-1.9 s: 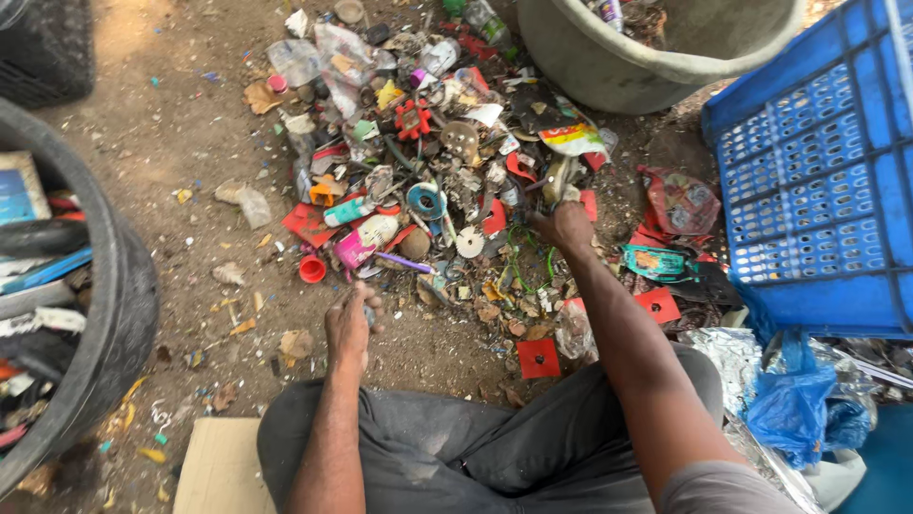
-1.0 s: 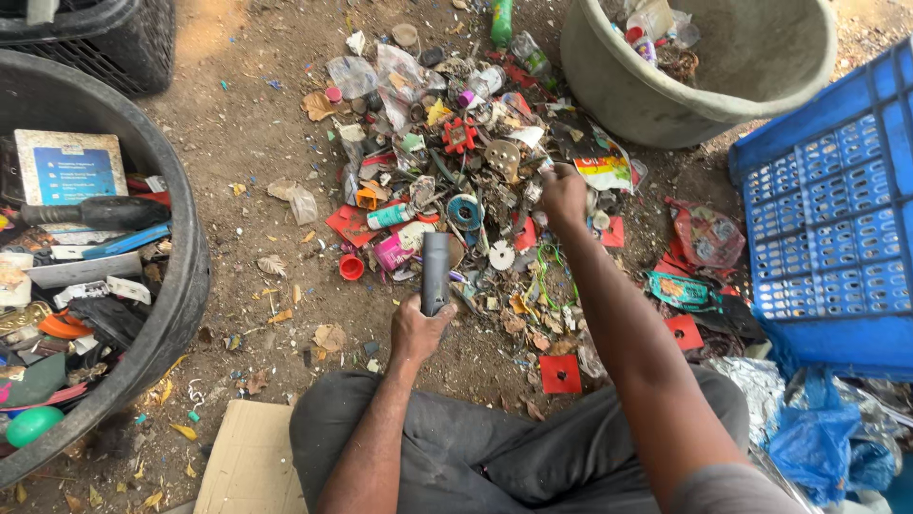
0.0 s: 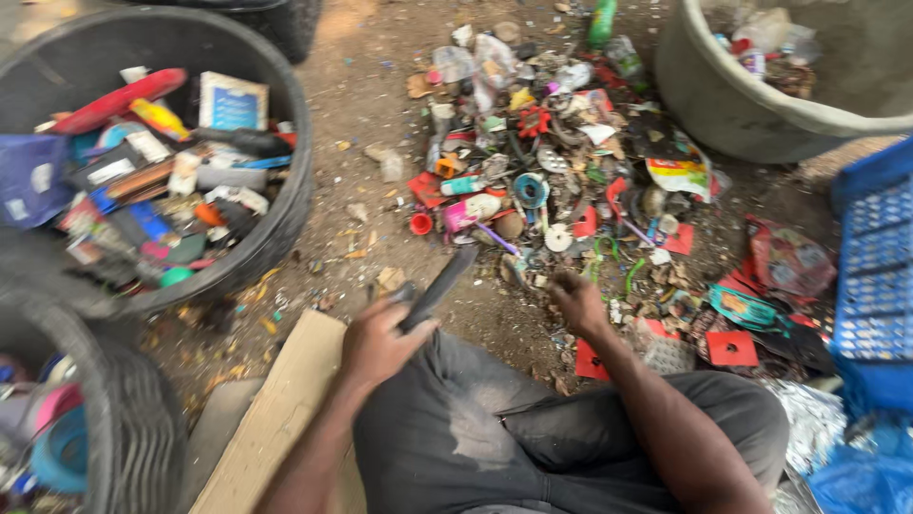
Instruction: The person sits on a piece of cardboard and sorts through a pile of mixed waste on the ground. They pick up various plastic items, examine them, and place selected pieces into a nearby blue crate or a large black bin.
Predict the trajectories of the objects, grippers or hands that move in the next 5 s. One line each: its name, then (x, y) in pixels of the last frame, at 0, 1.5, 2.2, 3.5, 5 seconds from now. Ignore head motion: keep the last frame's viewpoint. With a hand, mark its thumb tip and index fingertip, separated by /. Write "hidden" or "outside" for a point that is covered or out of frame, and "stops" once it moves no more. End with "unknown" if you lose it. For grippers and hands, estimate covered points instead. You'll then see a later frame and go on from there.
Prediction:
purple toothbrush handle: (496, 238) (496, 238) (554, 266) (501, 274) hidden
small dirty ring fitting: hidden (468, 269) (452, 248) (478, 252) (483, 256)
left hand: (427, 327)/(412, 309) (447, 242)/(465, 252) (445, 231)/(449, 234) (457, 235)/(467, 236) (477, 236)/(480, 240)
right hand: (549, 286)/(551, 279) (575, 280)/(571, 272) (551, 287)/(552, 280) (497, 280)/(499, 269) (538, 302)/(541, 305)

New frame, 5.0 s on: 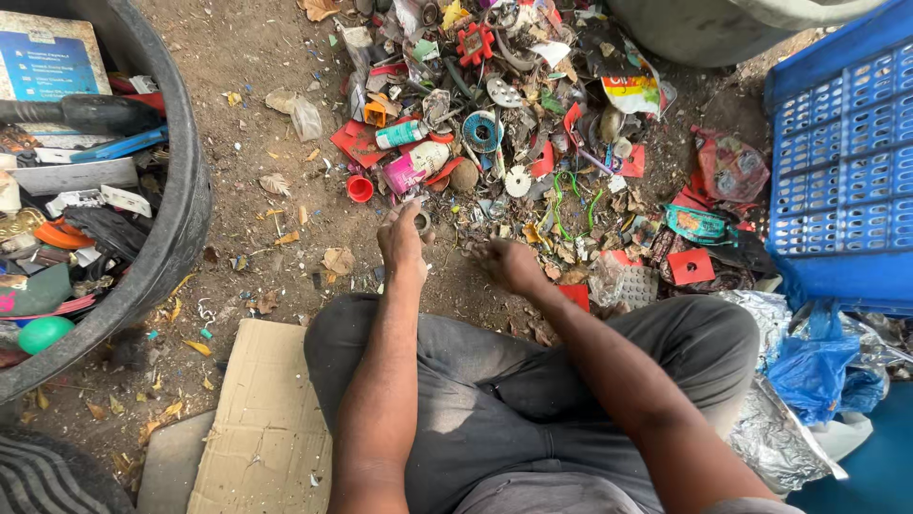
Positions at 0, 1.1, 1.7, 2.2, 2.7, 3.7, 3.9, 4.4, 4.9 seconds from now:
white plastic disc: (518, 181) (518, 181) (518, 181) (518, 181) (518, 181) (518, 181) (518, 181) (540, 168) hidden
small dirty ring fitting: (422, 223) (455, 241) (445, 239) (442, 237) (436, 238) (442, 237) (441, 244) (443, 236) (441, 235)
left hand: (412, 201)/(416, 204) (445, 209)/(457, 229) (443, 215)/(446, 225) stops
right hand: (487, 260)/(490, 263) (485, 232)/(491, 217) (499, 214)/(500, 213) (497, 215)/(494, 212) (656, 78)/(648, 65) (598, 158)/(598, 157) (601, 133)/(596, 142) (556, 183)/(553, 186) (538, 222)/(538, 215)

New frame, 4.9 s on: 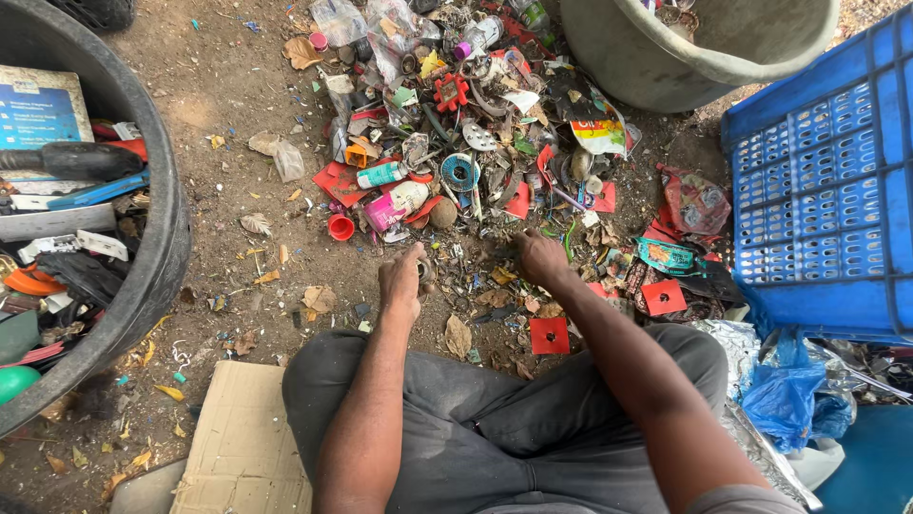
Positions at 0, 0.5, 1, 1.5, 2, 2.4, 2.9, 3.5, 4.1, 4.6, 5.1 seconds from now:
small dirty ring fitting: (422, 268) (450, 271) hidden hidden hidden hidden hidden hidden hidden hidden hidden
small cream cylinder: hidden (440, 271) hidden hidden hidden hidden hidden hidden hidden (419, 254) (420, 255)
flat gray plastic shard: hidden hidden (430, 254) (428, 254) (435, 252) (436, 254) (437, 257) (437, 255) (436, 255) (450, 257) (451, 257)
green cord: (547, 245) (547, 245) (547, 245) (545, 243) (543, 242) (541, 241) (543, 242) (549, 255) (564, 232) (548, 255) (549, 255)
left hand: (420, 245)/(423, 254) (439, 241)/(451, 255) (421, 244)/(412, 240) (416, 241)/(408, 236) (425, 243)/(419, 238) (427, 243)/(419, 237) (427, 247)/(420, 240) (428, 246)/(421, 240) (426, 247)/(419, 241) (440, 258)/(431, 240) (441, 259)/(433, 241)
right hand: (519, 252)/(518, 245) (516, 241)/(512, 235) (493, 284)/(491, 270) (509, 204)/(508, 207) (506, 265)/(501, 261) (538, 259)/(530, 257) (549, 245)/(542, 245) (566, 236)/(555, 234) (525, 262)/(526, 260) (542, 236)/(539, 234) (555, 240)/(549, 242)

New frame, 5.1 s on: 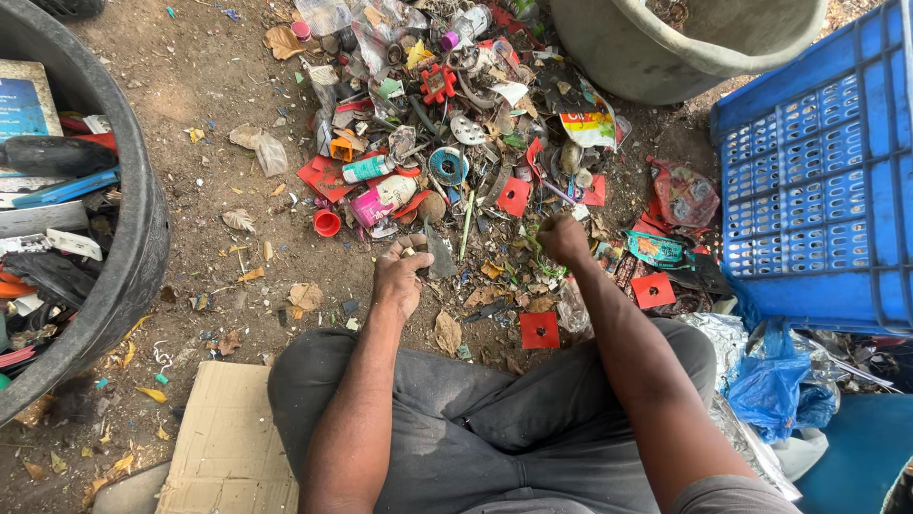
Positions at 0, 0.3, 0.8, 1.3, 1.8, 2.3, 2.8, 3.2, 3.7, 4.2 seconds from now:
flat gray plastic shard: (439, 254) (438, 254) (440, 252) (447, 257) (430, 281) (406, 268) hidden hidden hidden hidden
long gray plastic piece: (496, 186) (496, 186) (496, 186) (485, 235) (427, 256) (404, 260) hidden hidden hidden hidden
left hand: (429, 256)/(421, 237) (430, 257)/(420, 238) (430, 255)/(421, 235) (438, 256)/(431, 237) (432, 258)/(432, 246) (390, 232)/(395, 229) (273, 244)/(280, 241) (362, 246)/(351, 241) (364, 237)/(359, 233) (387, 243)/(384, 238)
right hand: (544, 235)/(538, 237) (527, 242)/(532, 246) (492, 228)/(496, 229) (501, 254)/(496, 260) (483, 253)/(478, 253) (507, 261)/(509, 248) (457, 262)/(451, 243) (471, 256)/(483, 238) (427, 238)/(443, 215) (558, 248)/(560, 231)

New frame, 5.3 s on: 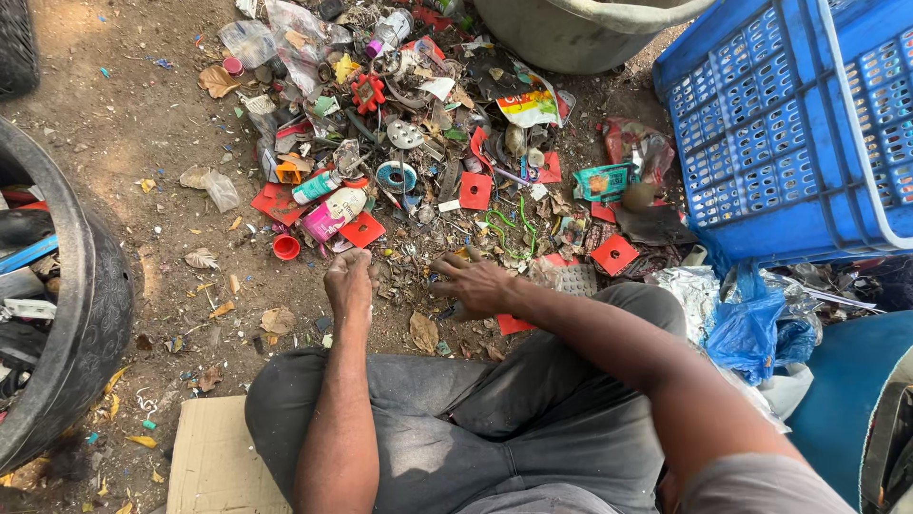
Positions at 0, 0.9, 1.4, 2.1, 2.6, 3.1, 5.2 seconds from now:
small teal and white bottle: (315, 187) (315, 187) (315, 187) (315, 187) (315, 187) (315, 187) (539, 15)
brown ball: (639, 196) (595, 138) (573, 110) outside hidden hidden hidden
left hand: (364, 256)/(364, 255) (378, 249)/(378, 249) (361, 253)/(363, 255) (358, 238)/(357, 235) (362, 230)/(367, 246) (405, 232)/(405, 224) (405, 232)/(377, 214)
right hand: (453, 320)/(429, 282) (565, 161)/(566, 142) (565, 107)/(575, 98) (264, 412)/(226, 332) (448, 246)/(448, 226) (513, 154)/(523, 144) (543, 96)/(546, 87)

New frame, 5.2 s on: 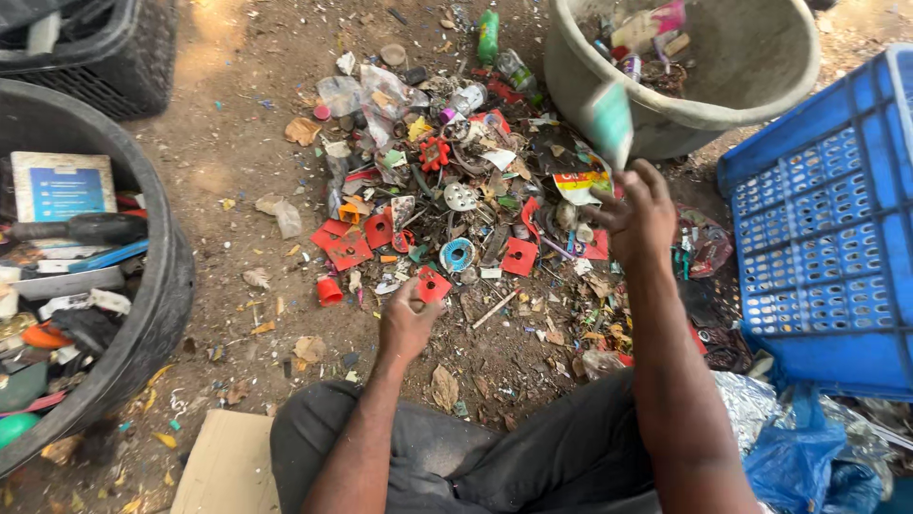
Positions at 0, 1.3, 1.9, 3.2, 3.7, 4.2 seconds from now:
small teal and white bottle: (611, 126) (677, 46) hidden hidden hidden hidden
yellow, red and white oil pouch: (581, 186) (633, 246) (752, 412) (781, 420) stops
red square plate with hole: (519, 257) (519, 257) (519, 257) (519, 257) (487, 292) (453, 294)
dirty slim bottle with green cap: hidden hidden (583, 190) (576, 184) (516, 253) (430, 316)
left hand: (442, 306)/(418, 281) (458, 300)/(440, 283) (466, 307)/(448, 285) (475, 322)/(461, 294) (478, 322)/(464, 296) (452, 306)/(445, 309)
right hand: (604, 199)/(609, 188) (686, 198)/(680, 185) (810, 350)/(815, 355) (572, 202)/(595, 198) (503, 292)/(509, 269) (504, 279)/(516, 252)

